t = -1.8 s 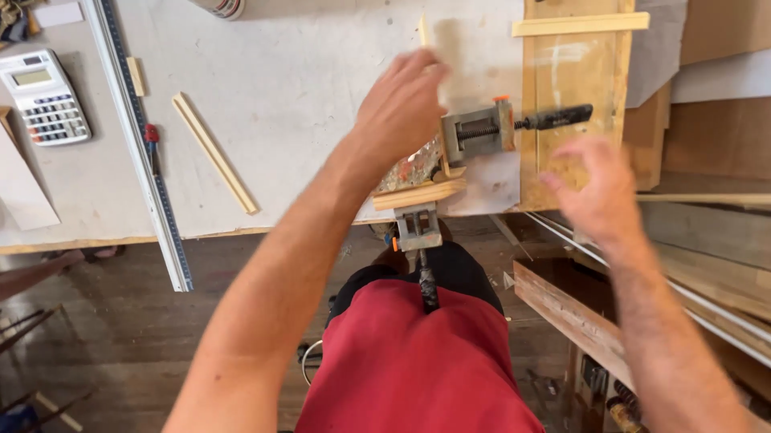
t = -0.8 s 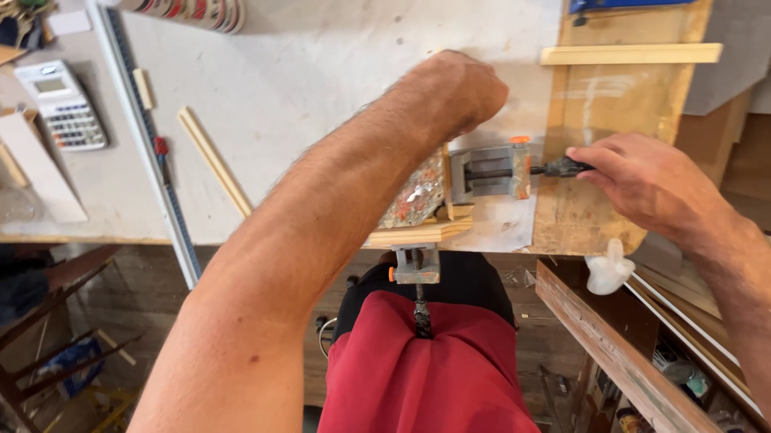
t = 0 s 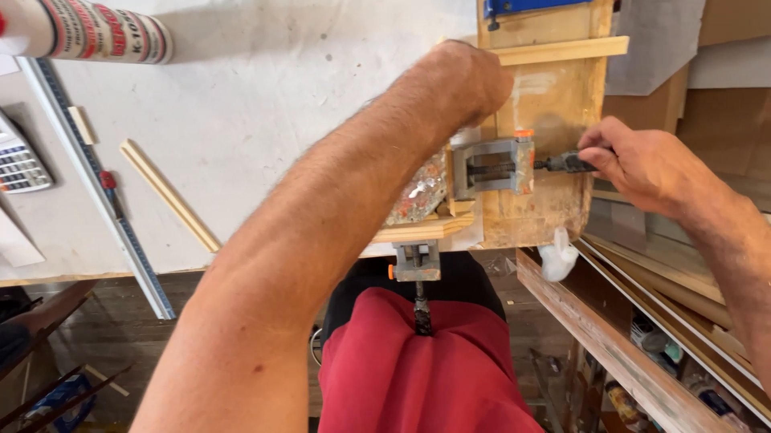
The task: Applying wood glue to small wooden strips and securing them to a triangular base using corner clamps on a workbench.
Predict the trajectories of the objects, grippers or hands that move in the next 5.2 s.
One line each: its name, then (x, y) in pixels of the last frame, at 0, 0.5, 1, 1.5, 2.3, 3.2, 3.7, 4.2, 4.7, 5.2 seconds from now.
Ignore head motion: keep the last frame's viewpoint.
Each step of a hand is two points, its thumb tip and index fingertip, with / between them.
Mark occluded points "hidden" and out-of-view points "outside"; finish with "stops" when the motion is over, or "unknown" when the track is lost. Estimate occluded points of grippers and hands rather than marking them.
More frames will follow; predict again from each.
triangular corner clamp jig with wooden strips: (426, 192) (433, 191) (434, 192) (433, 187) (434, 187) (349, 200) (349, 202) (345, 206) (349, 201) (354, 195)
left hand: (467, 112)/(475, 101) (468, 109)/(477, 101) (465, 115)/(478, 98) (470, 146)/(464, 123) (468, 182)/(468, 117) (284, 270)/(291, 260) (281, 279)/(292, 273) (275, 284)/(284, 273) (280, 280)/(285, 265) (288, 271)/(295, 257)
right hand: (586, 158)/(593, 153) (593, 152)/(606, 163) (588, 171)/(602, 150) (576, 165)/(591, 133) (568, 136)/(596, 137) (376, 312)/(367, 302) (381, 306)/(394, 304) (376, 308)/(389, 310) (376, 307)/(387, 309) (385, 306)/(399, 305)

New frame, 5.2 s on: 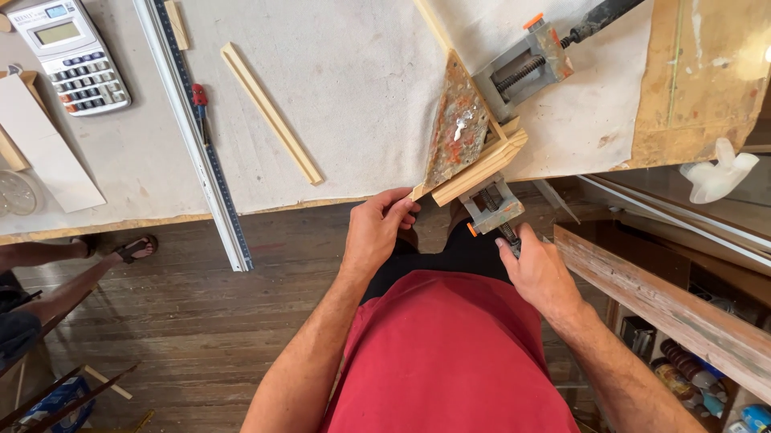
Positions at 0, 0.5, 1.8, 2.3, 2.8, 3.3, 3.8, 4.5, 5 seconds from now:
triangular corner clamp jig with wooden strips: (465, 127) (461, 127) (458, 127) (455, 128) (449, 126) (450, 122) (451, 131) (437, 136) (448, 134)
left hand: (408, 202)/(410, 190) (408, 201)/(410, 192) (413, 201)/(412, 197) (409, 199)/(408, 192) (411, 199)/(409, 195) (408, 197)/(409, 192) (419, 204)/(415, 199) (431, 190)/(420, 181) (430, 191)/(418, 180)
right hand: (504, 243)/(514, 245) (504, 186)/(542, 144) (536, 143)/(539, 141) (527, 260)/(527, 241) (539, 244)/(514, 251) (500, 234)/(518, 254) (526, 220)/(523, 223) (537, 161)/(544, 128) (535, 140)/(543, 124)

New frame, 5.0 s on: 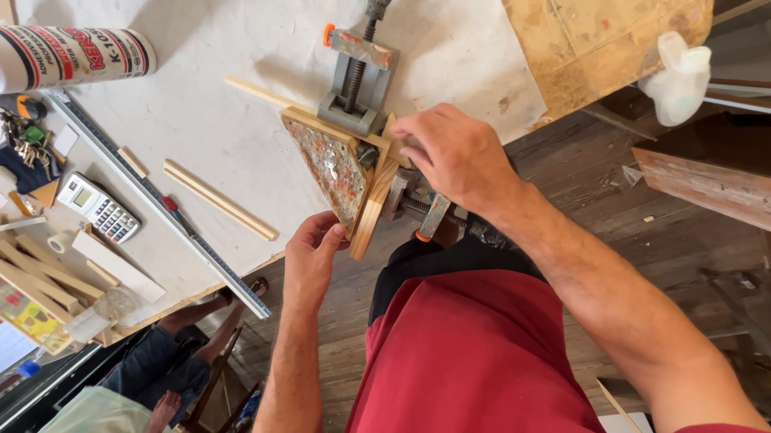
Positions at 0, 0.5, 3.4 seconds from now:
left hand: (340, 227)/(336, 215) (331, 226)/(331, 213) (289, 107)/(286, 110)
right hand: (405, 147)/(397, 132) (427, 91)/(443, 101) (398, 125)/(409, 102)

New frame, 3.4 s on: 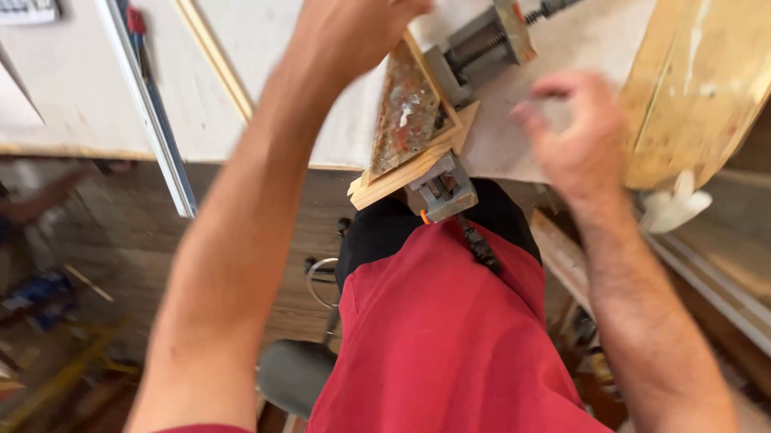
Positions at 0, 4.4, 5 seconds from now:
triangular corner clamp jig with wooden strips: (412, 117) (400, 121) (373, 105)
right hand: (514, 101)/(539, 87) (544, 142)/(535, 154) (440, 229)/(430, 243)

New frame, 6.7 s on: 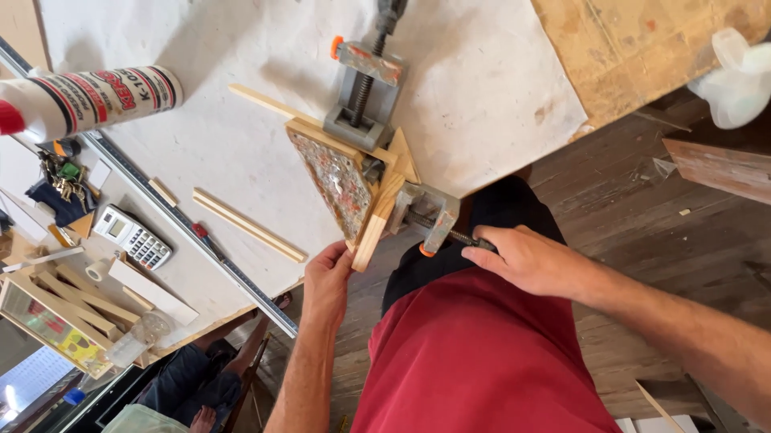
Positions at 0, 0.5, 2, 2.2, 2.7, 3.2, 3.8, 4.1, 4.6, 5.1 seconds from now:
triangular corner clamp jig with wooden strips: (343, 178) (351, 192) (345, 188) (343, 187) (345, 193) (335, 182) (336, 182) (323, 195) (371, 171) (424, 189)
left hand: (353, 247)/(356, 242) (361, 244)/(362, 239) (312, 126)/(323, 131) (310, 129)/(320, 130) (314, 129)/(326, 133) (277, 119)/(269, 102) (366, 228)/(297, 204) (336, 251)/(298, 234) (454, 287)/(452, 294) (386, 299)/(391, 284)
right hand: (469, 243)/(486, 257) (473, 255)/(481, 246) (356, 38)/(404, 24) (353, 35)/(391, 13) (383, 40)/(405, 42) (401, 150)/(412, 130) (377, 170)/(385, 130) (393, 93)/(366, 72) (482, 105)/(482, 61) (520, 224)/(554, 223)

